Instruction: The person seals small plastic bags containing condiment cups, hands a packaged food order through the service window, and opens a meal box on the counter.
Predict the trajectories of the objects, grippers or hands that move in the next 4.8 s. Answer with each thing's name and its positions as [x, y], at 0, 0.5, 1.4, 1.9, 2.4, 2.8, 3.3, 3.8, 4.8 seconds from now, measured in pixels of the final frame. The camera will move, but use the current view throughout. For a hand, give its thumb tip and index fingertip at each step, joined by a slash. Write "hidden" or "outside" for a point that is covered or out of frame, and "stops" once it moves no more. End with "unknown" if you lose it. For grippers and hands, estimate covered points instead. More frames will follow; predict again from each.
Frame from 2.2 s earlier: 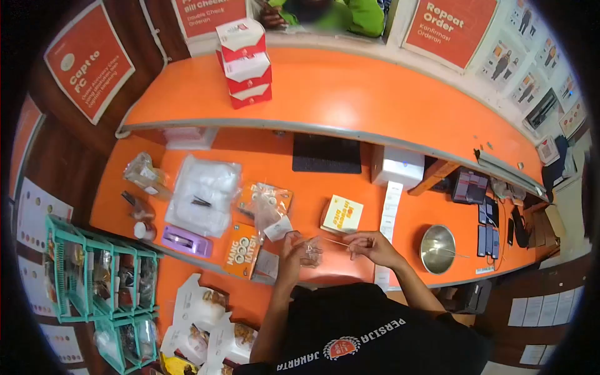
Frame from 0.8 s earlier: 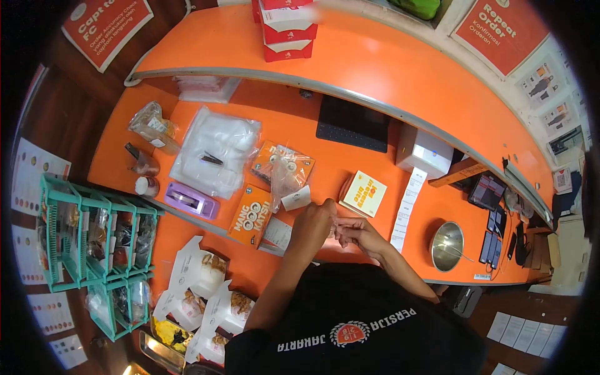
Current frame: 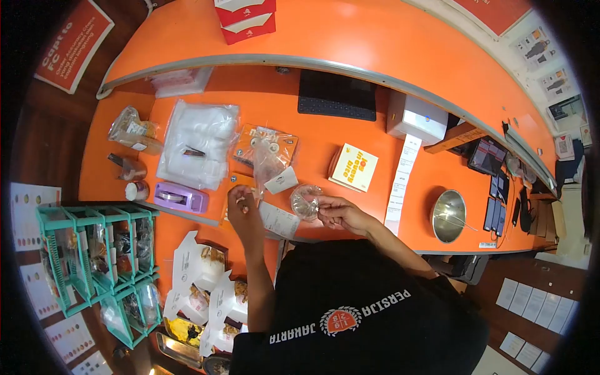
left hand: [260, 193]/[254, 187] [243, 175]/[246, 174] [294, 195]/[295, 193] [295, 199]/[297, 191] [300, 198]/[292, 187] [302, 198]/[297, 192] stops
right hand: [322, 211]/[307, 195] [316, 216]/[301, 194] [332, 209]/[321, 204] [317, 206]/[309, 205] [324, 206]/[321, 205] [326, 210]/[322, 202] [325, 207]/[322, 207] [335, 196]/[322, 203] [324, 211]/[320, 211]

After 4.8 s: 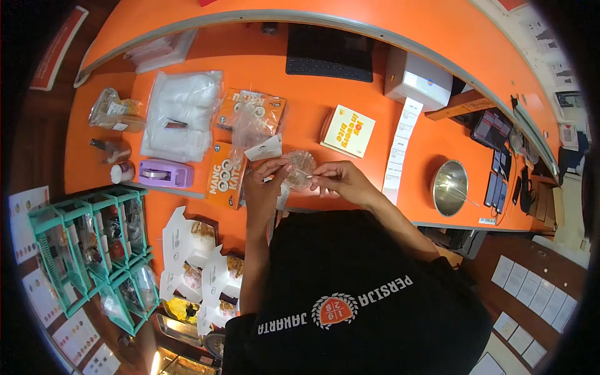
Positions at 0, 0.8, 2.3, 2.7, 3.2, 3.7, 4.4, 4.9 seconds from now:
small clear bag of brown sauce: [300, 171] [293, 172] [298, 161] [299, 152] [299, 157] [301, 158] [309, 156] [312, 155]
bagged orange meal box with receipt: [252, 114] [247, 116] [247, 114] [250, 119] [259, 119] [264, 120] [268, 120] [272, 113]
left hand: [289, 168]/[288, 163] [281, 168]/[280, 163] [261, 118]/[236, 104] [227, 120]/[216, 108] [271, 135]/[279, 110] [277, 135]/[262, 119] [298, 133]/[288, 130] [303, 125]/[289, 124]
right hand: [315, 180]/[311, 179] [302, 176]/[286, 170] [320, 160]/[303, 151] [315, 148]/[303, 132] [303, 151]/[289, 137] [299, 152]/[286, 143] [321, 145]/[321, 141] [309, 129]/[306, 119]

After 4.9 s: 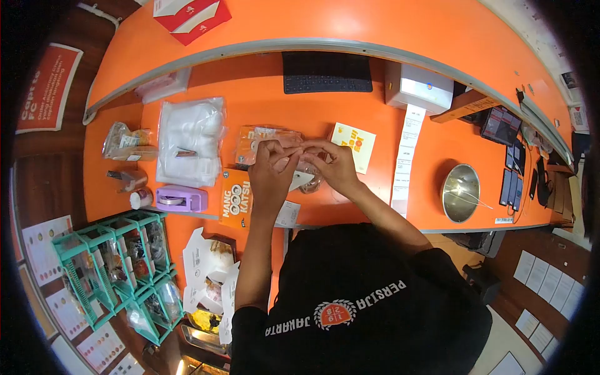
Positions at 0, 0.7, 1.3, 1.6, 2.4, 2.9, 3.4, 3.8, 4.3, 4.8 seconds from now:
left hand: [297, 154]/[283, 154] [294, 161]/[293, 151] [291, 157]/[291, 152] [296, 155]/[290, 146] [300, 159]/[295, 147] [299, 157]/[294, 148] [300, 159]/[299, 152] [302, 157]/[295, 147] [301, 158]/[294, 147] [296, 162]/[297, 154]
right hand: [304, 156]/[301, 145] [297, 162]/[291, 158] [309, 155]/[309, 153] [312, 156]/[314, 147] [315, 160]/[316, 151] [312, 161]/[310, 148] [315, 160]/[317, 149] [315, 158]/[321, 151] [315, 159]/[320, 152] [312, 162]/[317, 153]

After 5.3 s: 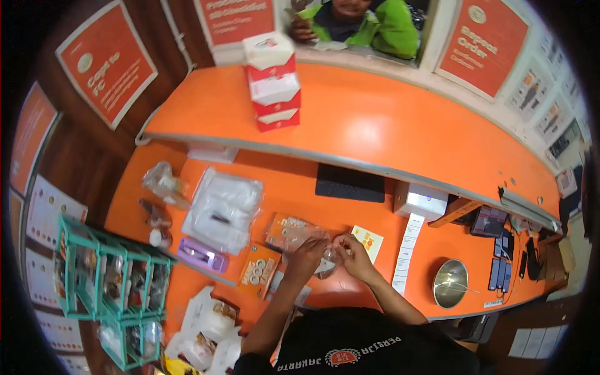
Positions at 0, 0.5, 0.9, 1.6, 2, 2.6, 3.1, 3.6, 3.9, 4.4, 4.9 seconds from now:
small clear bag of brown sauce: [326, 267] hidden hidden [311, 272] [328, 269] [334, 269] [342, 261] [344, 257] [345, 257] [333, 268] [337, 240]
bagged orange meal box with receipt: [295, 236] [272, 247] [269, 244] [276, 241] [296, 241] [311, 247] [316, 242] [318, 240] [313, 242] [296, 250] [273, 263]
left hand: [323, 248]/[328, 240] [326, 263]/[328, 247] [326, 263]/[328, 244] [323, 243]/[324, 240] [319, 238]/[320, 235] [322, 234]/[324, 231] [317, 242]/[318, 238] [330, 226]/[333, 223] [331, 231]/[332, 225] [290, 269]/[292, 266] [283, 277]/[283, 269]
right hand: [335, 247]/[335, 246] [333, 247]/[332, 250] [332, 243]/[331, 247] [330, 237]/[333, 246] [338, 218]/[339, 232] [328, 222]/[329, 233] [337, 204]/[340, 220] [334, 207]/[336, 221] [332, 210]/[336, 223] [307, 242]/[318, 249] [337, 105]/[339, 149]

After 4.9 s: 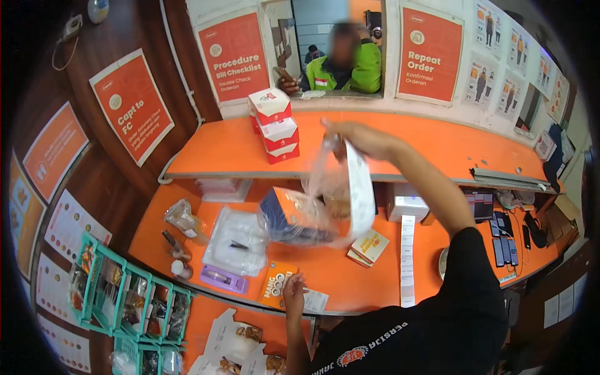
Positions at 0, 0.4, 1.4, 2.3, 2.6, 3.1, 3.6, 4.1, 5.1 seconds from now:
small clear bag of brown sauce: [337, 199] [361, 118] [354, 123] [315, 77] [315, 77] [315, 77] hidden hidden hidden
bagged orange meal box with receipt: [300, 214] [344, 144] [328, 112] [295, 111] [295, 111] [295, 111] hidden hidden hidden
small dark stapler: [239, 246] [239, 246] [239, 246] [239, 246] [234, 245] [273, 206] [278, 207] stops
empty clear plastic bag: hidden hidden hidden hidden hidden hidden [231, 231] [239, 234] [223, 252]
left hand: [302, 279]/[301, 275] [322, 287]/[323, 285] [308, 300]/[310, 299] [288, 291]/[268, 284] [286, 285]/[267, 283] [267, 267]/[258, 260] [262, 248]/[248, 242] [259, 245]/[256, 245] [191, 240]/[190, 236]
right hand: [323, 120]/[328, 148] [334, 54]/[337, 82] [348, 93]/[349, 92] [248, 253]/[252, 244] [235, 253]/[240, 242] [269, 206]/[275, 203] [251, 229]/[252, 227] [269, 237]/[270, 238] [260, 246]/[251, 241]

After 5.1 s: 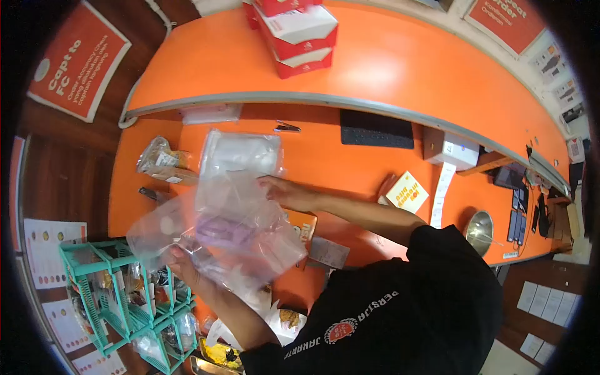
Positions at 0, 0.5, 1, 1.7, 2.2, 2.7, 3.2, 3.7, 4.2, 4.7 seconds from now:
empty clear plastic bag: [220, 230] [274, 252] [370, 295] [392, 334] [387, 326] [383, 319] [378, 312] [379, 327] [374, 330] [395, 316]
short white paper receipt: [328, 252] [328, 252] [328, 252] [328, 252] [325, 255] [401, 236] [411, 240] stops
left hand: [172, 251]/[168, 224] [208, 275]/[208, 268] [343, 306]/[327, 296] [396, 335]/[391, 331] [382, 339]/[375, 334] [378, 328]/[375, 323] [383, 317]/[380, 317] [381, 327]/[380, 324] [326, 363]/[325, 364] [373, 341]/[374, 327]
right hand: [268, 198]/[255, 190] [313, 223]/[295, 213] [396, 279]/[385, 271] [400, 329]/[397, 325] [330, 272]/[318, 256] [399, 252]/[397, 239] [399, 290]/[404, 284] [396, 314]/[399, 309] [413, 297]/[419, 293] [399, 349]/[395, 348]

